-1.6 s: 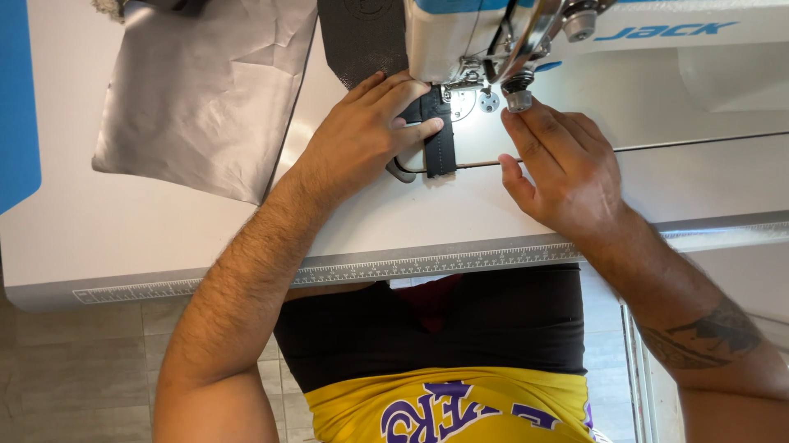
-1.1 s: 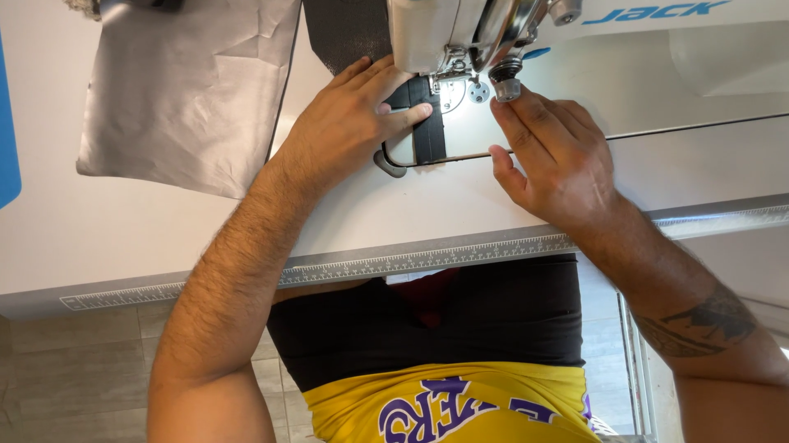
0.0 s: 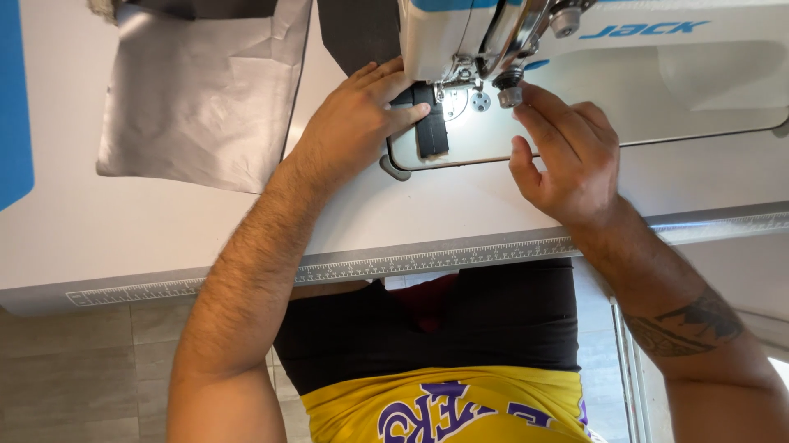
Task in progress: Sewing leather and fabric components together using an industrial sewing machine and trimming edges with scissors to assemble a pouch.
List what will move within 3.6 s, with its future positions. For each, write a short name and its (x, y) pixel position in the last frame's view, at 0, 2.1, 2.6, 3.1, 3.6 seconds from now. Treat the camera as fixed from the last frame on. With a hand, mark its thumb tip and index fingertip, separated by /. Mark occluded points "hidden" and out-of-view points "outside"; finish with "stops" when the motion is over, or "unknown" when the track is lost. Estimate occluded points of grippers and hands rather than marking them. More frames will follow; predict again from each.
black leather panel with zipper: (367, 34) (321, 55) (343, 100) (323, 125) (305, 163)
left hand: (401, 120)/(424, 109) (409, 166)/(381, 74) (396, 206)/(406, 141) (409, 234)/(422, 212) (342, 347)/(341, 321)

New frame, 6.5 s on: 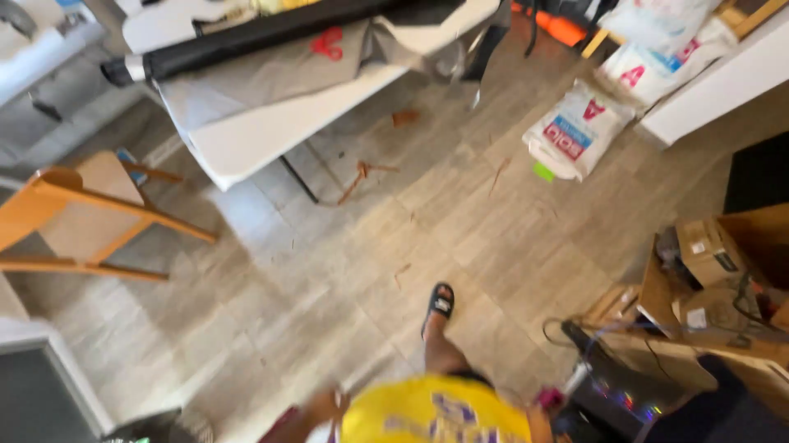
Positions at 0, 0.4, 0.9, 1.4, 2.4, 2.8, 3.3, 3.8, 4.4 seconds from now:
red-handled scissors: (325, 46) (325, 46) (325, 46) (329, 45) (477, 328) outside outside outside outside
left hand: (356, 392)/(343, 394) (364, 235)/(364, 225) (320, 61)/(320, 39) (319, 43)/(321, 29) (479, 317)/(480, 321) outside outside outside outside
right hand: (510, 427)/(505, 426) (538, 261)/(534, 263) (440, 131)/(440, 136) (452, 126)/(457, 134) (479, 333)/(491, 340) outside outside outside outside

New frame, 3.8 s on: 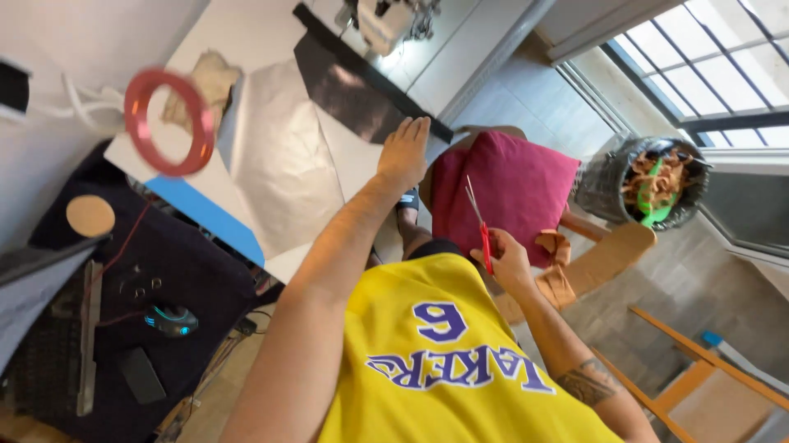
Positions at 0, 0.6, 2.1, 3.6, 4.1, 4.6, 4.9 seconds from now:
black leather panel with zipper: (357, 89) (327, 99) (329, 106) (395, 117) (403, 118) (405, 118) (392, 123)
red-handled scissors: (483, 231) (504, 180) (445, 138) (446, 170) (451, 170) (447, 161) (458, 149)
left hand: (422, 161)/(426, 121) (415, 139)/(416, 108) (419, 105)/(417, 87) (388, 109)/(393, 117) (398, 112)/(406, 114) (396, 117)/(402, 92) (387, 130)/(389, 90)
right hand: (470, 254)/(485, 231) (494, 202)/(505, 181) (453, 161)/(454, 149) (445, 195)/(447, 170) (452, 198)/(453, 169) (451, 188)/(450, 162) (454, 175)/(458, 154)

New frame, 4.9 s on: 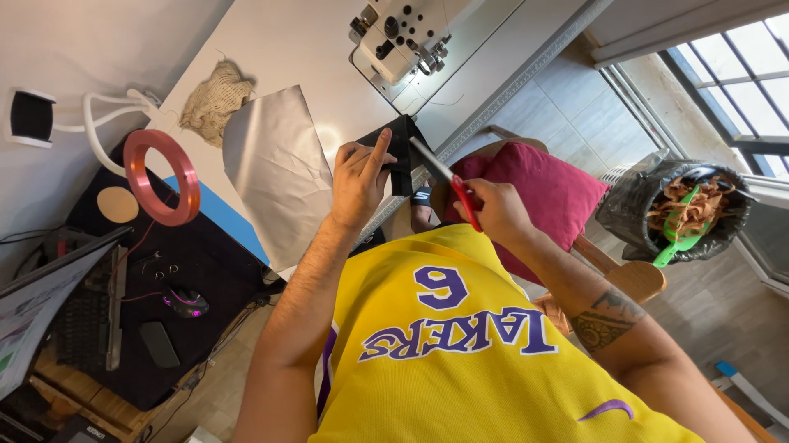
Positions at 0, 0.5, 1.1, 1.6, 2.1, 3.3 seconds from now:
black leather panel with zipper: (397, 145) (358, 117) (360, 108) stops
silver lining fabric: (277, 170) (277, 170) (277, 170) (267, 204) (248, 246) (300, 187)
red-handled scissors: (457, 185) (489, 182) (496, 41) (486, 43) stops
left hand: (386, 161)/(386, 131) (296, 80)/(271, 44) (341, 251)/(331, 221) (322, 252)/(325, 250) (310, 274)/(313, 272) (323, 195)/(309, 184)
right hand: (452, 209)/(459, 187) (482, 203)/(490, 193) (498, 63)/(503, 50) (476, 130)/(482, 115) (469, 291)/(473, 279) (355, 161)/(356, 160)

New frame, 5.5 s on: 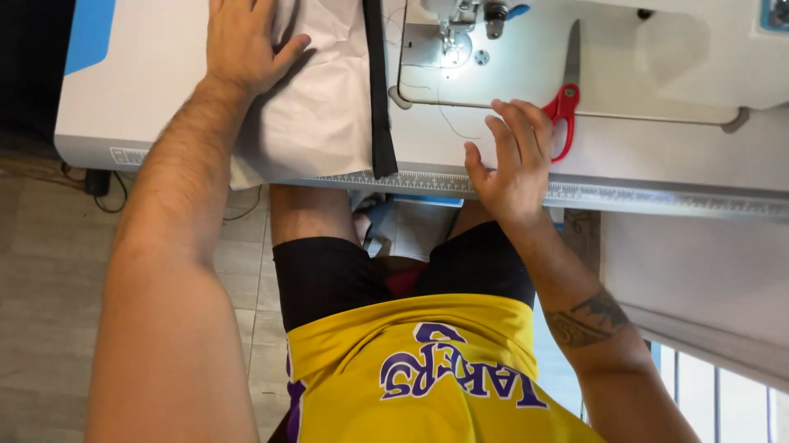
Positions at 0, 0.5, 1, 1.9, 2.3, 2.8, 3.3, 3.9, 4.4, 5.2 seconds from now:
black leather panel with zipper: (377, 86) (377, 86) (377, 86) (377, 86) (377, 86) (377, 86) (377, 86) (377, 86) (380, 69) outside
silver lining fabric: hidden (304, 89) (316, 110) (322, 66) (304, 27) (304, 27) (304, 27) (318, 63) (315, 67) (342, 111)
right hand: (471, 135)/(488, 120) (465, 128)/(482, 111) (461, 135)/(478, 118) (487, 75)/(510, 75) (461, 46)/(472, 29) (460, 75)/(466, 79) (530, 75)/(534, 86) (453, 99)/(450, 88) (380, 170)/(370, 130) (390, 190)/(393, 185)

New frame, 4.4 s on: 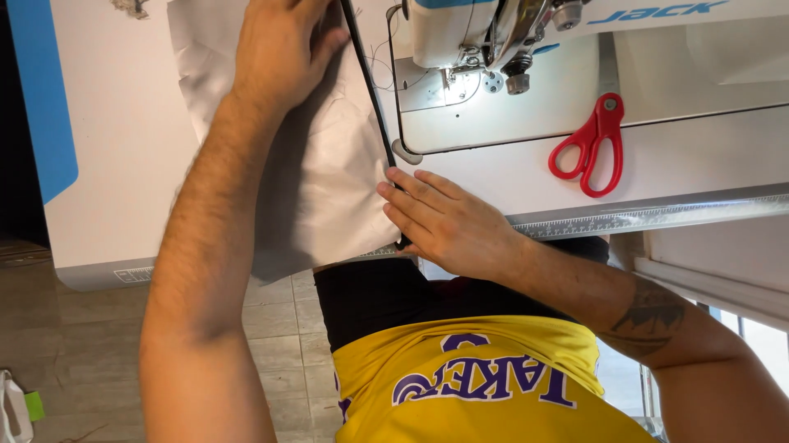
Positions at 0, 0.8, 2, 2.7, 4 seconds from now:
black leather panel with zipper: (372, 92) (355, 13) (436, 109) (433, 86) hidden
silver lining fabric: (308, 148) (351, 201) (373, 233) (381, 215) (397, 205)
left hand: (341, 34)/(325, 7) (378, 32)/(358, 16) (431, 138)/(432, 88) (413, 108)/(414, 91) (426, 79)/(425, 78)
right hand: (405, 244)/(386, 206) (431, 303)/(431, 295) (438, 232)/(431, 185) (433, 196)/(427, 154) (441, 165)/(435, 130)

